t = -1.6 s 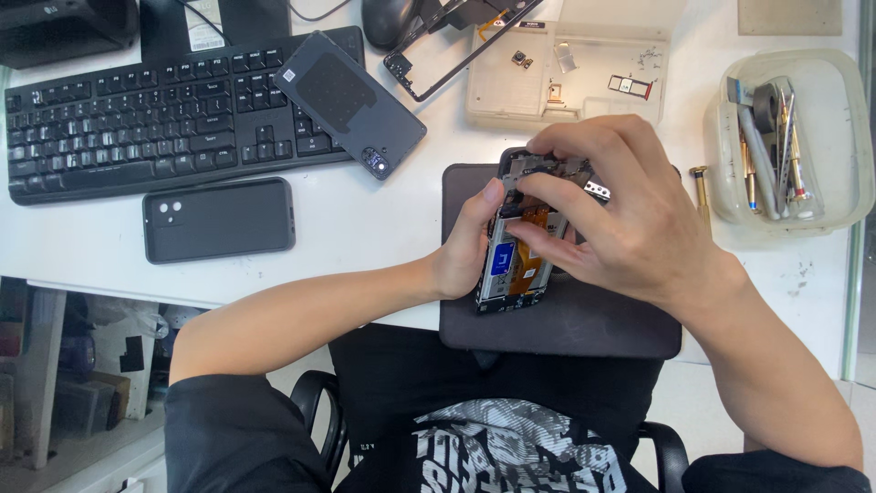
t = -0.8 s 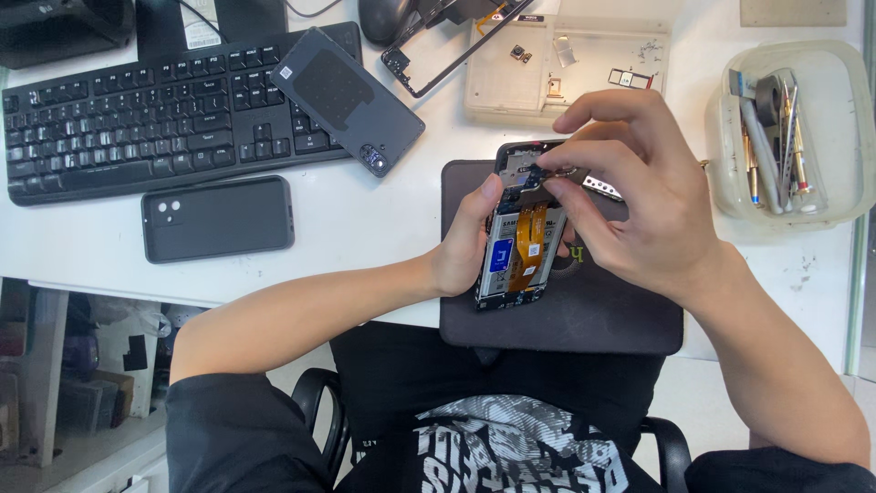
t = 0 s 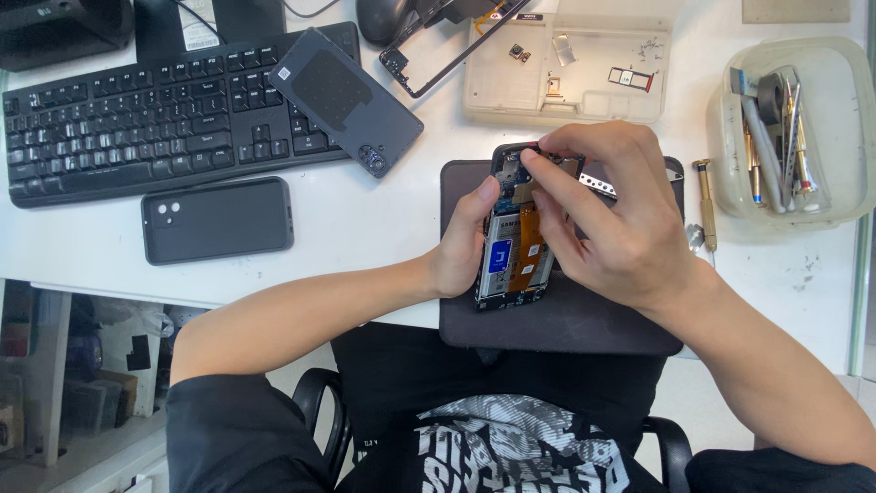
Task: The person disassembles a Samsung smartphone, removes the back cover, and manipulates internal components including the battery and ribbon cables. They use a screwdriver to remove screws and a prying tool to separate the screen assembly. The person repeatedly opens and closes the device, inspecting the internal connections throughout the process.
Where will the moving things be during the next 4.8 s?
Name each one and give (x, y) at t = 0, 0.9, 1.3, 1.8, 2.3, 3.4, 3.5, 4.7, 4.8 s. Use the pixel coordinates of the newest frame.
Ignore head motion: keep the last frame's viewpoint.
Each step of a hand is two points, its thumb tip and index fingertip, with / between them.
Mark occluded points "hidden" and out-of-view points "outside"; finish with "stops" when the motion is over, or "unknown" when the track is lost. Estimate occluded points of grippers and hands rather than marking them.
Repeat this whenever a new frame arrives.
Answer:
opened smartphone with exposed circuit board and battery: (524, 227) (528, 231) (532, 230) (534, 223) (535, 224) (547, 224) (547, 224) (553, 234) (553, 234)
left hand: (490, 179)/(560, 195) (508, 218)/(550, 163) (516, 210)/(551, 170) (514, 192)/(547, 159) (509, 198)/(535, 152) (520, 202)/(551, 166) (513, 198)/(551, 164) (526, 213)/(554, 168) (527, 213)/(552, 169)
right hand: (550, 190)/(533, 156) (562, 193)/(570, 135) (576, 195)/(563, 144) (588, 192)/(567, 141) (588, 187)/(570, 142) (572, 200)/(571, 138) (572, 201)/(569, 142) (558, 219)/(555, 179) (556, 216)/(555, 179)

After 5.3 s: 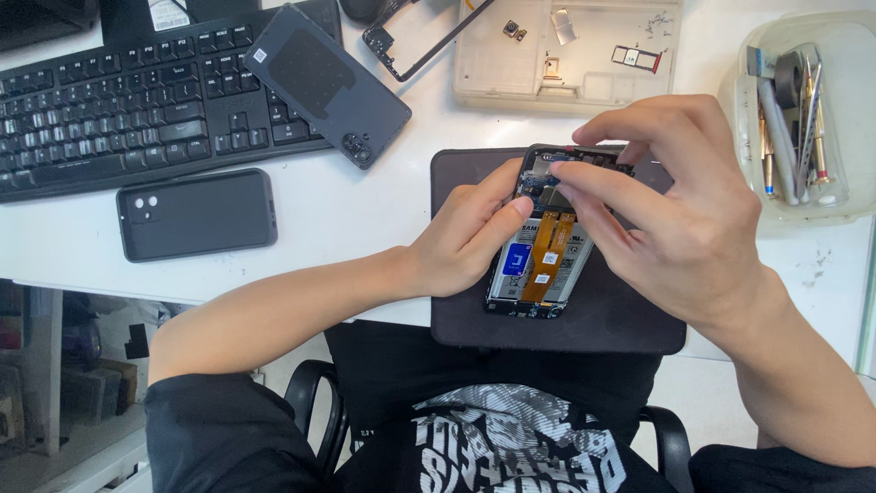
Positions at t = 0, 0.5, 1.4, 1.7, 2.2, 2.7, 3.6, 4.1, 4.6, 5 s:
opened smartphone with exposed circuit board and battery: (550, 231) (550, 235) (542, 234) (544, 234) (543, 232) (542, 231) (561, 238) (595, 223) (572, 224) (592, 249)
left hand: (527, 201)/(558, 162) (526, 207)/(553, 173) (524, 205)/(554, 168) (530, 217)/(554, 167) (524, 219)/(551, 169) (521, 228)/(546, 177) (548, 256)/(523, 185) (521, 161)/(513, 168) (511, 140)/(501, 156) (507, 272)/(525, 174)
right hand: (572, 176)/(558, 161) (572, 192)/(553, 173) (576, 194)/(574, 153) (585, 205)/(588, 137) (574, 224)/(559, 170) (583, 219)/(580, 138) (560, 332)/(592, 214) (624, 287)/(612, 234) (634, 305)/(590, 225) (673, 329)/(610, 245)

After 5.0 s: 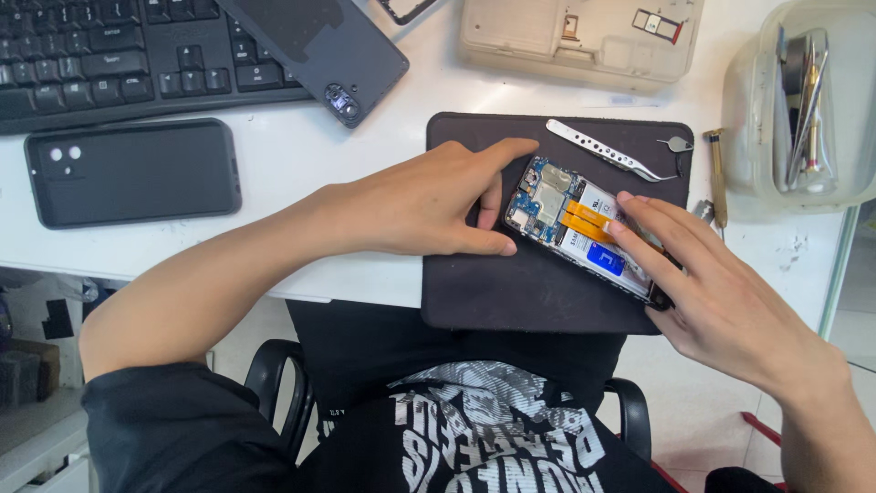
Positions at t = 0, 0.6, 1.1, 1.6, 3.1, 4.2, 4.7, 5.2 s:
opened smartphone with exposed circuit board and battery: (589, 229) (593, 248) (590, 249) (593, 249) (591, 244) (585, 245) stops
left hand: (504, 251)/(524, 146) (515, 267)/(542, 162) (507, 263)/(531, 163) (508, 234)/(571, 171) (517, 243)/(593, 162) (517, 260)/(555, 184) (517, 252)/(561, 177) (517, 252)/(560, 186)
right hand: (656, 309)/(607, 226) (646, 339)/(607, 229) (640, 334)/(605, 226) (636, 327)/(611, 218) (547, 280)/(579, 186) (548, 287)/(561, 198) (547, 282)/(562, 200) (543, 282)/(558, 201)

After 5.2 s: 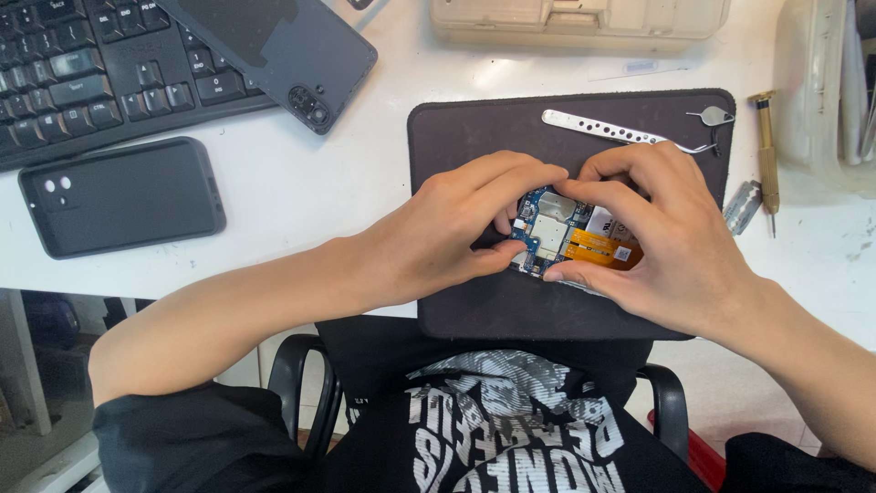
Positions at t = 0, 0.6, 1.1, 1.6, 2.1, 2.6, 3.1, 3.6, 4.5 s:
left hand: (520, 254)/(563, 180) (520, 253)/(546, 189) (512, 258)/(531, 208) (514, 270)/(537, 217) (516, 266)/(540, 216) (512, 272)/(538, 218) (484, 266)/(534, 219) (484, 262)/(537, 217) (512, 313)/(533, 235)
right hand: (552, 282)/(566, 192) (561, 238)/(554, 196) (559, 240)/(551, 207) (565, 237)/(553, 207) (560, 244)/(550, 212) (547, 272)/(517, 243) (557, 284)/(514, 260) (565, 287)/(519, 268) (606, 297)/(572, 271)

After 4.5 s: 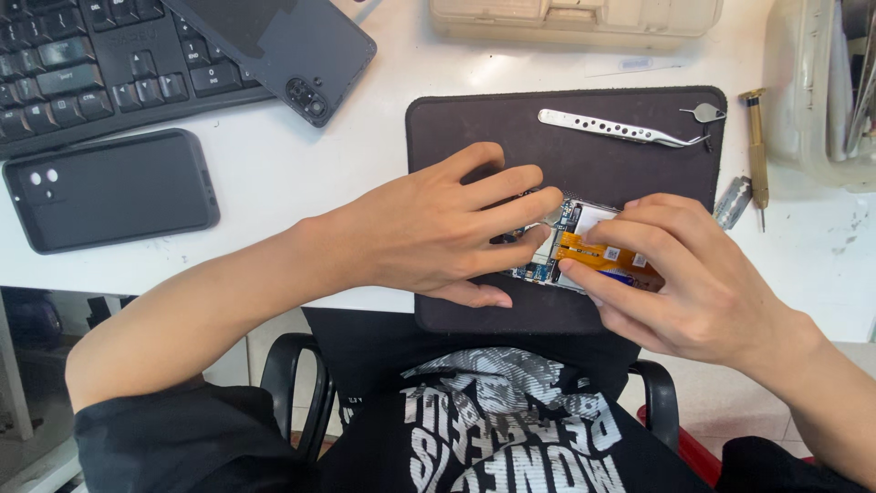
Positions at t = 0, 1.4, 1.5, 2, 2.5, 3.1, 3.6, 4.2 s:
opened smartphone with exposed circuit board and battery: (600, 249) (609, 249) (609, 249) (604, 249) (606, 239) (613, 205) (590, 232) (587, 234)
left hand: (509, 308)/(530, 230) (508, 286)/(532, 228) (508, 286)/(536, 230) (503, 292)/(538, 235) (514, 277)/(544, 221) (548, 221)/(548, 188) (497, 234)/(532, 214) (504, 230)/(530, 217)
right hand: (601, 292)/(569, 266) (586, 299)/(550, 276) (582, 296)/(549, 273) (588, 312)/(577, 224) (607, 291)/(593, 216) (638, 222)/(623, 176) (627, 270)/(597, 192) (596, 285)/(562, 190)

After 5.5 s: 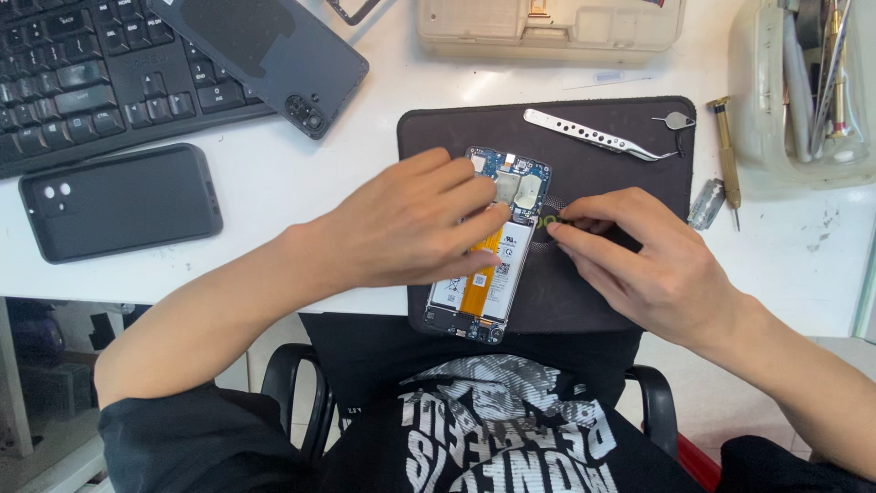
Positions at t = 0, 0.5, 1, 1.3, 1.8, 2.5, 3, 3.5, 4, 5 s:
opened smartphone with exposed circuit board and battery: (487, 244) (487, 245) (490, 242) (485, 240) (477, 237) (509, 235) stops
gold precision screwdriver: (727, 157) (727, 157) (727, 157) (727, 157) (727, 157) (722, 172) (794, 178) (666, 213) (647, 206) (650, 213)
left hand: (490, 266)/(494, 211) (493, 298)/(524, 252) (504, 290)/(530, 237) (496, 295)/(522, 236) (490, 294)/(525, 229) (474, 308)/(532, 262) (517, 309)/(560, 259) (501, 297)/(545, 266) (509, 286)/(549, 252) (515, 286)/(556, 245)
right hand: (568, 254)/(556, 228) (552, 272)/(540, 249) (573, 236)/(555, 210) (636, 162)/(629, 131) (726, 179)/(732, 155) (715, 188)/(737, 203) (756, 212)/(762, 202) (636, 221)/(656, 194) (612, 227)/(702, 122) (610, 229)/(683, 146)

